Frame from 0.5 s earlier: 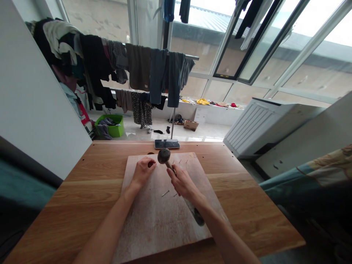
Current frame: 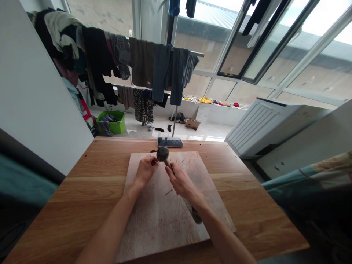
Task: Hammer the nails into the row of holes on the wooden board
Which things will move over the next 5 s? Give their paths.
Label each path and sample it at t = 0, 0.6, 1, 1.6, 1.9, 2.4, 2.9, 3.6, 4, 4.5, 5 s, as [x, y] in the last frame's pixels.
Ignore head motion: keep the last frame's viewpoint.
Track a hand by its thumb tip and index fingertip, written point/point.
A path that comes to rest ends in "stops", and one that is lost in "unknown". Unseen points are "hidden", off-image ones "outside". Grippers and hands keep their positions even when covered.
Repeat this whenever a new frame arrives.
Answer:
black-headed mallet: [172, 171] [191, 183] [192, 185] [191, 185] [190, 185] [175, 174] [171, 171] [167, 171] [166, 174] [167, 175] [194, 189]
metal nail: [169, 192] [169, 192] [161, 179] [152, 161] stops
left hand: [158, 162]/[159, 164] [165, 172]/[164, 171] [172, 197]/[179, 195] [153, 161]/[155, 160] [153, 161]/[155, 161] [154, 161]/[155, 161] [153, 162]/[155, 157] [152, 162]/[155, 159] [150, 163]/[154, 159] [152, 163]/[154, 156] [172, 178]/[174, 175]
right hand: [167, 168]/[168, 174] [185, 180]/[186, 186] [189, 183]/[187, 186] [189, 183]/[187, 186] [188, 182]/[186, 187] [168, 169]/[169, 175] [165, 168]/[166, 174] [161, 168]/[163, 174] [159, 170]/[162, 176] [160, 172]/[162, 177] [188, 185]/[189, 192]

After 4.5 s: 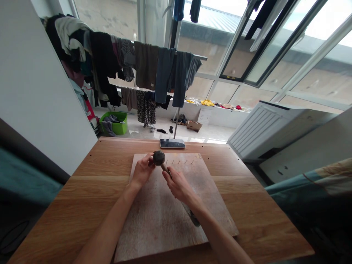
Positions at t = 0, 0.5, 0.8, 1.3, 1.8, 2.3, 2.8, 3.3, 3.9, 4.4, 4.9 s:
black-headed mallet: [169, 175] [196, 190] [198, 190] [198, 190] [197, 190] [166, 175] [163, 175] [177, 184] [193, 195] stops
wooden board: [171, 197] [171, 197] [171, 197] [171, 197] [171, 197] [171, 197] [171, 197] [171, 197] [171, 199] [197, 192] [223, 188]
metal nail: [183, 193] [183, 193] [189, 192] [157, 167] [147, 163] stops
left hand: [154, 163]/[157, 157] [175, 179]/[176, 175] [189, 197]/[191, 197] [158, 170]/[162, 169] [148, 164]/[149, 161] [148, 164]/[149, 159] [147, 164]/[149, 158] [149, 165]/[148, 157] [132, 206]/[132, 194] [165, 210]/[169, 201] [204, 219]/[210, 210]
right hand: [163, 172]/[164, 177] [190, 186]/[192, 193] [192, 183]/[193, 192] [192, 184]/[190, 188] [190, 184]/[191, 191] [159, 170]/[162, 176] [156, 171]/[159, 176] unknown

